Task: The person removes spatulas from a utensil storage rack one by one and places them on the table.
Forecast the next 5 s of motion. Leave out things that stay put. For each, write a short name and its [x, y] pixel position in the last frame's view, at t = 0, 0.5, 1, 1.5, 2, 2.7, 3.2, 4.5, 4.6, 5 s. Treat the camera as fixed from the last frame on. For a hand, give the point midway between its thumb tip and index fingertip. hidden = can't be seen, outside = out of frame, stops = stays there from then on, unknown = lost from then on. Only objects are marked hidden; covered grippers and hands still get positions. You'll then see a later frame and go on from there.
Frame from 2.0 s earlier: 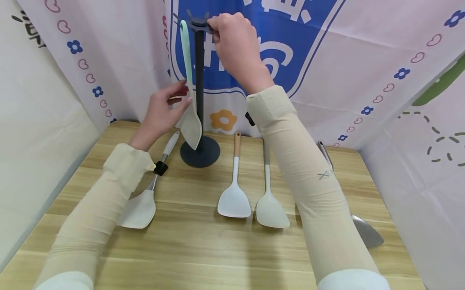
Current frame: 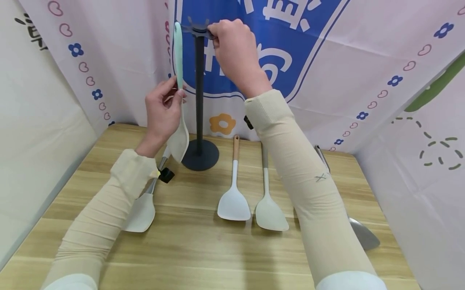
white spatula with mint green handle: [180, 100] [173, 99] [168, 103] [157, 107] [144, 117] [129, 130] [121, 141] [122, 154] [122, 155] [122, 160]
left hand: [176, 83] [168, 85] [164, 88] [153, 88] [142, 97] [127, 111] [122, 122] [125, 136] [125, 137] [124, 143]

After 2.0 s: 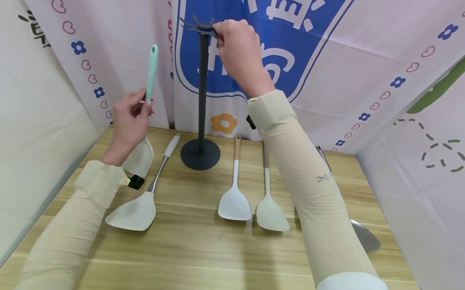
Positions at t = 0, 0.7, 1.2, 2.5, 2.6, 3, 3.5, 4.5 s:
white spatula with mint green handle: [146, 115] [131, 129] [122, 140] [124, 153] [123, 154] [123, 159] [123, 162] [123, 165]
left hand: [145, 95] [129, 109] [124, 120] [126, 134] [127, 136] [125, 141] [124, 146] [127, 149]

